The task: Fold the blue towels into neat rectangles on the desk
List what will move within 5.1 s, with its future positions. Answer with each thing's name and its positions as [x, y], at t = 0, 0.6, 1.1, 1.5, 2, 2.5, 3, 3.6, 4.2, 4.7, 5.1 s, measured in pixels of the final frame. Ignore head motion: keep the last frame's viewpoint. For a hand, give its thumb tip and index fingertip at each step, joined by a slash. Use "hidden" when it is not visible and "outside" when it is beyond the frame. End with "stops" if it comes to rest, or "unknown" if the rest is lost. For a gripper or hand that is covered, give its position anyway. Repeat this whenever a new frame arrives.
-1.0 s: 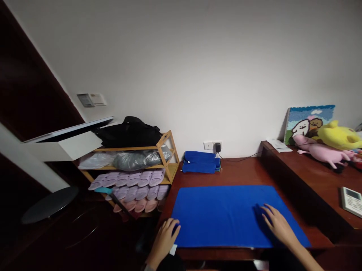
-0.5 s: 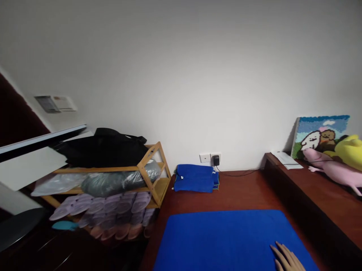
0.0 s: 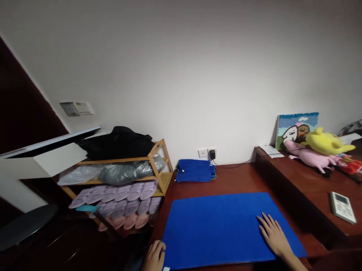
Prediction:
right hand: [261, 228]/[258, 217] [196, 212]/[195, 202] [244, 201]/[243, 193] [262, 200]/[264, 193] [204, 208]/[204, 198] [254, 201]/[255, 193] [261, 200]/[262, 192] [202, 209]/[202, 200] [260, 200]/[261, 192] [259, 198]/[261, 191] [202, 208]/[201, 199]

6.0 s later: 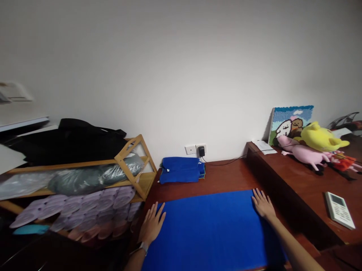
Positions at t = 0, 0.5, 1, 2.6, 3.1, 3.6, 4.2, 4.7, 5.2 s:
blue towel: [214, 227] [214, 227] [214, 227] [212, 231] [214, 227] [203, 237] [176, 245] [175, 239] [176, 251]
left hand: [163, 214]/[163, 204] [161, 249]/[162, 232] [160, 245]/[161, 229] unknown
right hand: [253, 198]/[254, 190] [183, 243]/[187, 223] [254, 226]/[256, 213] [256, 189]/[255, 187] [256, 189]/[255, 190] [243, 181]/[242, 183] [156, 206]/[154, 206] [155, 214]/[151, 213] [180, 206]/[171, 210]

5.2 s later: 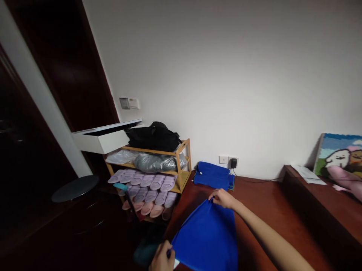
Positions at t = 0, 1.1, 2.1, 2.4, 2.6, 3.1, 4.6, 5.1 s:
blue towel: [209, 237] [261, 270] outside [285, 255] [287, 260] [284, 253] [244, 235] [238, 238]
left hand: [172, 247]/[174, 250] [214, 214]/[213, 212] [220, 207]/[215, 201] [221, 207]/[216, 201] [223, 202]/[218, 196] [229, 199]/[225, 192] [231, 215]/[232, 206] [222, 226]/[220, 217]
right hand: [215, 201]/[208, 201] [312, 234]/[295, 226] [338, 225]/[323, 219] [347, 222]/[326, 208] [347, 217]/[325, 204] [337, 214]/[321, 205] [248, 241]/[249, 227] [257, 225]/[257, 214]

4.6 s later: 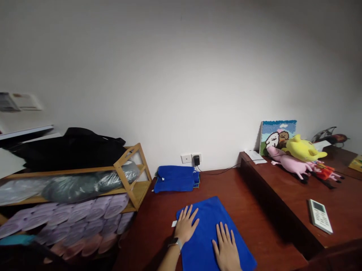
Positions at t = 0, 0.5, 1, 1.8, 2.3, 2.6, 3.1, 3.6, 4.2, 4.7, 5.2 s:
blue towel: [209, 233] [203, 240] stops
left hand: [197, 218]/[197, 207] [186, 235]/[185, 225] [190, 235]/[187, 223] [184, 218]/[180, 208] [198, 215]/[196, 205] [217, 218]/[216, 207] [183, 227]/[178, 215] [185, 226]/[184, 214] [190, 245]/[184, 230] [180, 249]/[173, 235] [222, 245]/[219, 228]
right hand: [213, 239]/[214, 223] [220, 218]/[221, 207] [220, 213]/[221, 203] [220, 213]/[223, 202] [220, 213]/[224, 202] [221, 213]/[223, 203] [221, 213]/[224, 203] [223, 225]/[225, 213] [224, 225]/[225, 213] [227, 245]/[229, 229] [226, 246]/[228, 230]

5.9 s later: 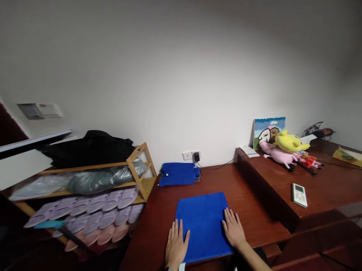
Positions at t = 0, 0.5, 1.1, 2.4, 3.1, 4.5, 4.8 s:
left hand: [187, 231]/[180, 220] [186, 234]/[180, 222] [211, 206]/[209, 197] [215, 205]/[212, 197] [186, 210]/[180, 203] [185, 209]/[181, 201] [187, 207]/[184, 199]
right hand: [222, 220]/[224, 209] [218, 201]/[220, 193] stops

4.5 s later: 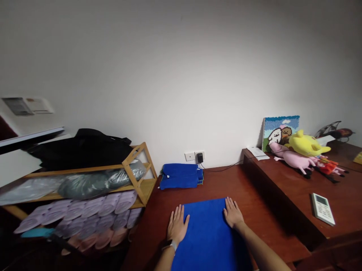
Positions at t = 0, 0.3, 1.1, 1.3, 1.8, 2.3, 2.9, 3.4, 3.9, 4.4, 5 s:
left hand: [188, 215]/[184, 206] [190, 213]/[186, 204] [191, 225]/[184, 214] [192, 224]/[185, 214] [219, 226]/[216, 213] [190, 233]/[184, 221] [190, 233]/[184, 221] [219, 236]/[215, 221] [190, 240]/[184, 227] [197, 238]/[192, 224] [203, 241]/[199, 226]
right hand: [224, 209]/[226, 199] [223, 208]/[226, 199] [224, 208]/[227, 198] [226, 216]/[228, 204] [228, 222]/[230, 210] [227, 222]/[230, 210] [230, 234]/[232, 220] [230, 234]/[231, 219] [230, 234]/[231, 219] [232, 241]/[233, 226] [232, 242]/[233, 227]

